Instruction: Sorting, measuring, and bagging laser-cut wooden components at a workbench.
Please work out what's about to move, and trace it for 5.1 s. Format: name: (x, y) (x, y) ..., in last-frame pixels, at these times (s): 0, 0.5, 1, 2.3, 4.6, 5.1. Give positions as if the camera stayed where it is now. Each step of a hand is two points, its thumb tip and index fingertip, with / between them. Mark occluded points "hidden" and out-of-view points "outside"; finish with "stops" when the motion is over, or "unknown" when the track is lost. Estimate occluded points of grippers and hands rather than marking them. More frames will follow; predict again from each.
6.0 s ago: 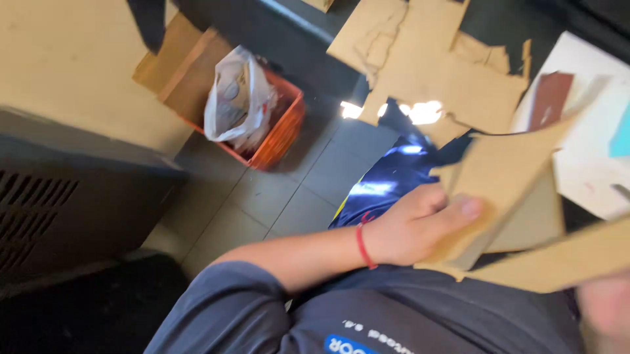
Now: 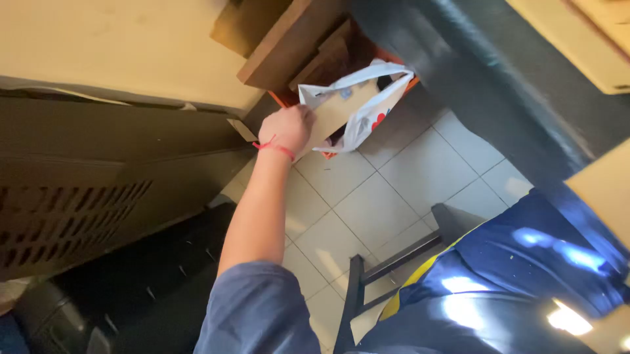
long notched wooden strip: (335, 113) (240, 155) (293, 125) (274, 172) hidden outside
left hand: (309, 117)/(307, 120) (225, 174)/(251, 178) (259, 139)/(289, 150) (274, 190)/(286, 203) unknown

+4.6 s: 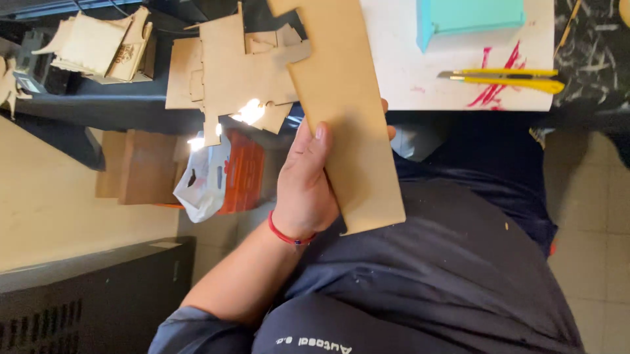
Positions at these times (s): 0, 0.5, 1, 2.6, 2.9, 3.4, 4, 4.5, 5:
long notched wooden strip: (346, 103) (364, 132) (383, 120) (378, 134) (379, 135) (377, 138) (373, 120) (365, 95) (366, 110)
green transparent ruler: hidden hidden (508, 188) (484, 226) (487, 226) (487, 225) (488, 224) (478, 221) (482, 221)
left hand: (324, 126)/(352, 93) (311, 155)/(391, 129) (312, 153)/(400, 125) (313, 130)/(393, 100) (313, 129)/(391, 99) (310, 128)/(398, 100) (309, 129)/(398, 102) (306, 131)/(393, 105) (304, 130)/(394, 105)

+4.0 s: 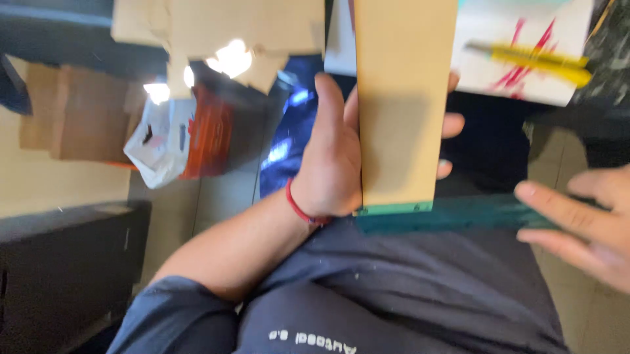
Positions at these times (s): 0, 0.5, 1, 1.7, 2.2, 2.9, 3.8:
long notched wooden strip: (404, 84) (401, 47) (397, 69) (399, 86) (399, 88) (400, 60) outside
green transparent ruler: (482, 213) (476, 210) (480, 210) (479, 211) (478, 213) (483, 209) (425, 110)
left hand: (323, 83)/(432, 65) (320, 86)/(427, 67) (317, 85)/(427, 68) (319, 81)/(422, 60) (321, 80)/(422, 56) (321, 74)/(429, 53) (401, 81)/(376, 11)
right hand: (526, 241)/(525, 185) (521, 235)/(518, 184) (521, 235)/(523, 184) (526, 237)/(527, 186) (528, 241)/(526, 186) (525, 235)/(524, 182) (459, 196)/(501, 119)

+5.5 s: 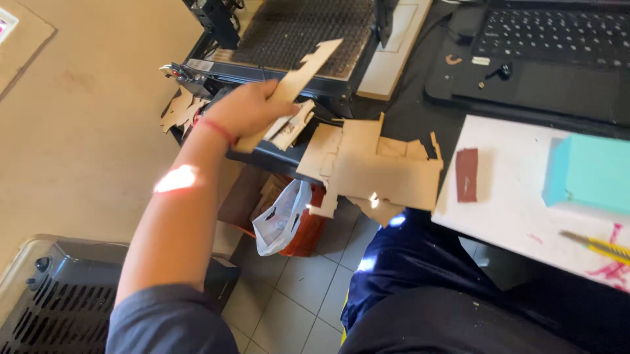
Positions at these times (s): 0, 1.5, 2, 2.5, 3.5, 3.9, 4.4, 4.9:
long notched wooden strip: (290, 90) hidden hidden (337, 67) stops
L-shaped wooden sheet: (372, 172) (372, 172) (372, 172) (374, 178) (571, 273) (565, 254) (562, 253) (545, 257)
left hand: (302, 111)/(284, 104) (275, 200)/(287, 211) (324, 206)/(328, 203) (344, 241)/(352, 236) (491, 348)/(500, 341) (487, 334)/(489, 304) (482, 331)/(484, 300) (469, 324)/(476, 321)

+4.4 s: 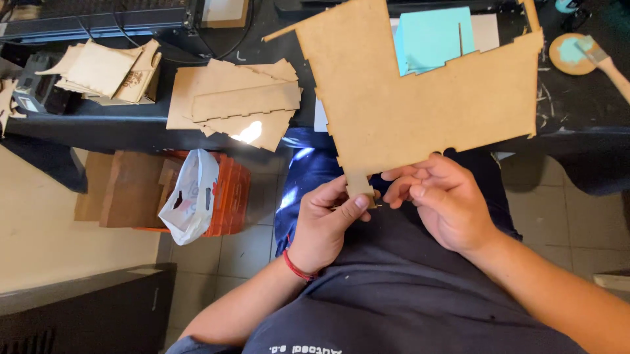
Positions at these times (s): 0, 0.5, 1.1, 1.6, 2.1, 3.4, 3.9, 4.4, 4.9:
green transparent ruler: hidden hidden hidden hidden hidden hidden hidden (468, 155) (454, 147)
L-shaped wooden sheet: (404, 103) (389, 107) (415, 145) (414, 144) (398, 146) (362, 155) (384, 161) (396, 163) (403, 162)
left hand: (368, 197)/(365, 173) (354, 193)/(361, 191) (353, 209)/(358, 207) (345, 204)/(352, 199) (323, 198)/(322, 171) (351, 181)/(345, 170) (361, 178)/(368, 161) (360, 178)/(378, 157) (373, 182)/(386, 165)
right hand: (412, 191)/(404, 168) (503, 149)/(472, 141) (484, 188)/(471, 153) (473, 196)/(460, 168) (454, 212)/(441, 185) unknown

